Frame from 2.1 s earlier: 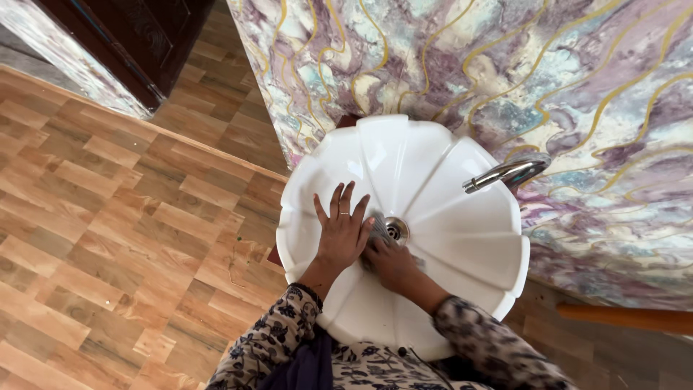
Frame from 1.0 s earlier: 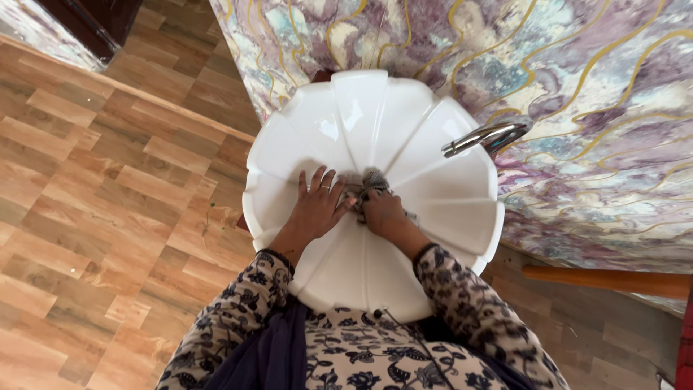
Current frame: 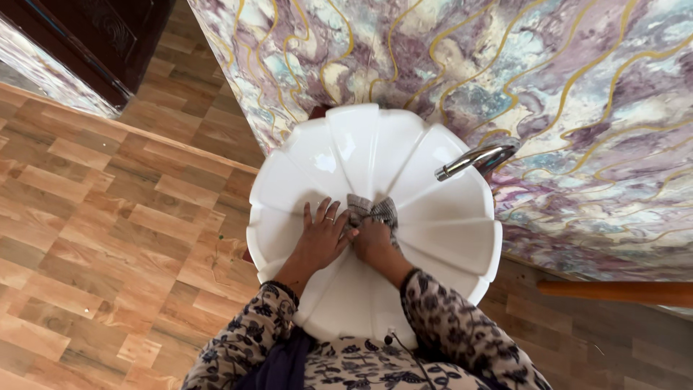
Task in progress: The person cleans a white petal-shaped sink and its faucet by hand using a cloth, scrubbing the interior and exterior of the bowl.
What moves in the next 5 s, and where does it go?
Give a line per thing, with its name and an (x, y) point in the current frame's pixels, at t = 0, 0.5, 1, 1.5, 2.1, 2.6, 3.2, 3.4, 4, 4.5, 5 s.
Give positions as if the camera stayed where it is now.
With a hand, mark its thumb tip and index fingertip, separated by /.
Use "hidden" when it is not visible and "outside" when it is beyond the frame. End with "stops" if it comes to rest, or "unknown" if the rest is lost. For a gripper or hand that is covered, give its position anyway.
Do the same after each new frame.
grey striped cloth: (374, 212) (368, 237) (368, 247) (385, 268) (398, 219) (386, 215) (398, 236) (399, 230) (382, 219) (390, 255) (408, 261)
left hand: (354, 234)/(345, 211) (356, 233)/(345, 213) (354, 241)/(347, 224) (389, 243)/(377, 230) (391, 244)/(372, 229) (379, 235)/(367, 224) (385, 241)/(369, 227) (382, 241)/(367, 226) (372, 242)/(355, 227) (368, 242)/(347, 221) (368, 242)/(349, 224)
right hand: (355, 244)/(356, 234) (349, 272)/(362, 264) (364, 282)/(367, 268) (381, 275)/(376, 264) (404, 252)/(402, 247) (390, 241)/(390, 235) (382, 251)/(382, 240) (378, 255)/(380, 241) (367, 246)/(367, 234) (389, 280)/(389, 278) (418, 287)/(419, 277)

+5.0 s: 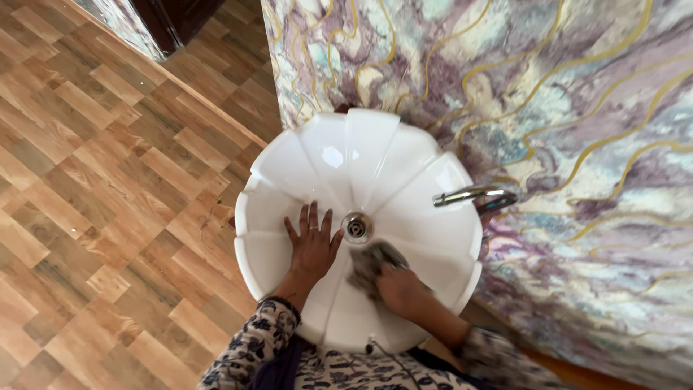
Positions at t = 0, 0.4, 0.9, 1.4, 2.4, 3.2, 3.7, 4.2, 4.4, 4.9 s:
grey striped cloth: (374, 265) (372, 263) (353, 186) (340, 177) (306, 183) (372, 164) (408, 158) (347, 272) (410, 212) (411, 225)
left hand: (341, 233)/(328, 212) (342, 231)/(330, 209) (344, 232)/(330, 210) (343, 227)/(329, 205) (341, 224)/(326, 203) (341, 223)/(326, 198) (328, 221)/(309, 195) (327, 221)/(316, 195) (331, 224)/(320, 200) (332, 226)/(323, 201)
right hand: (375, 292)/(380, 284) (373, 282)/(376, 274) (354, 217)/(354, 191) (344, 204)/(341, 194) (323, 211)/(320, 194) (362, 192)/(364, 174) (401, 194)/(407, 178) (355, 292)/(356, 281) (400, 243)/(403, 231) (403, 249)/(416, 237)

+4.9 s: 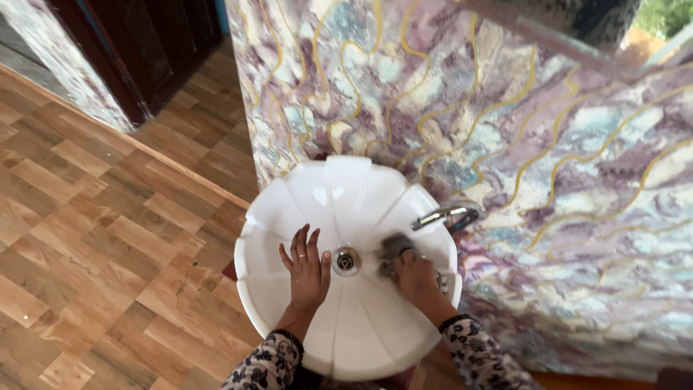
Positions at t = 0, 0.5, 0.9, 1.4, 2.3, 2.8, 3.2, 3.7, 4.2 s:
grey striped cloth: (396, 251) (389, 254) (336, 309) (298, 310) (387, 190) (319, 225) (333, 243) (363, 271) (334, 252)
left hand: (326, 252)/(316, 231) (323, 249)/(314, 230) (321, 247)/(311, 229) (317, 251)/(306, 231) (324, 250)/(302, 231) (323, 248)/(302, 229) (329, 249)/(311, 231) (361, 276)/(332, 232) (336, 249)/(329, 246)
right hand: (392, 275)/(402, 262) (388, 272)/(400, 256) (344, 319)/(343, 308) (322, 321)/(312, 312) (375, 220)/(380, 200) (330, 245)/(333, 226) (337, 274)/(329, 254) (351, 255)/(335, 245) (338, 276)/(334, 227)

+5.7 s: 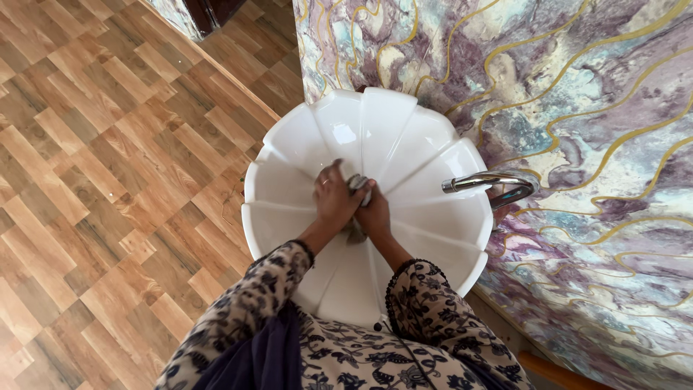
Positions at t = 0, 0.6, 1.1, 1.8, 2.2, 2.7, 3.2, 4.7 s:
grey striped cloth: (358, 195) (345, 188) (380, 186) (393, 230) (359, 203) (373, 231) (394, 165) (391, 142)
left hand: (370, 185)/(340, 165) (337, 174)/(327, 165) (370, 174)/(370, 173) (396, 206)/(414, 216) (319, 148)/(318, 152) (342, 229)/(352, 217) (326, 165)/(333, 159) (328, 186)/(314, 166)
right hand: (351, 198)/(359, 190) (381, 181)/(362, 181) (380, 178)/(380, 188) (387, 237)/(397, 223) (397, 207)/(403, 195) (400, 224)/(400, 215) (451, 181)/(447, 161) (386, 151)/(396, 126)

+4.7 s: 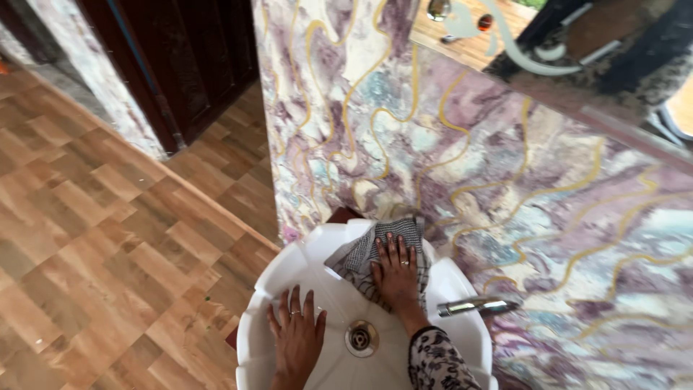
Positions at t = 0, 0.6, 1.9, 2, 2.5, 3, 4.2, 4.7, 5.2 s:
grey striped cloth: (377, 256) (345, 343) (409, 347) (374, 375) (376, 352) (365, 354) (344, 369) (355, 350) (327, 311)
left hand: (323, 311)/(308, 291) (327, 319)/(314, 301) (326, 325)/(320, 307) (325, 328)/(320, 313) (322, 322)/(315, 308) (316, 319)/(309, 305) (338, 315)/(329, 300) (335, 313)/(325, 300) (337, 334)/(333, 310)
right hand: (374, 264)/(380, 240) (352, 375)/(349, 357) (362, 380)/(366, 353) outside/(330, 375) outside/(356, 363) outside/(338, 368) outside/(281, 382) outside/(303, 365) (287, 361)/(286, 333)

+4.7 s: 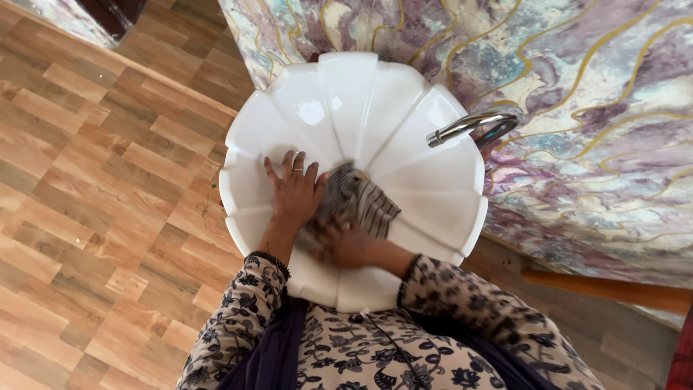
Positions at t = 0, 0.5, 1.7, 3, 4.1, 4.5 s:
grey striped cloth: (352, 206) (319, 178) (316, 145) (311, 134) (327, 114) (334, 116)
left hand: (325, 176)/(314, 167) (331, 194)/(323, 174) (279, 197)/(296, 158) (297, 170)/(308, 137) (303, 174)/(317, 144) (302, 174)/(316, 146)
right hand: (313, 256)/(305, 228) (290, 228)/(284, 205) (279, 183)/(291, 152) (302, 172)/(307, 146) (315, 144)/(322, 118) (329, 150)/(329, 124)

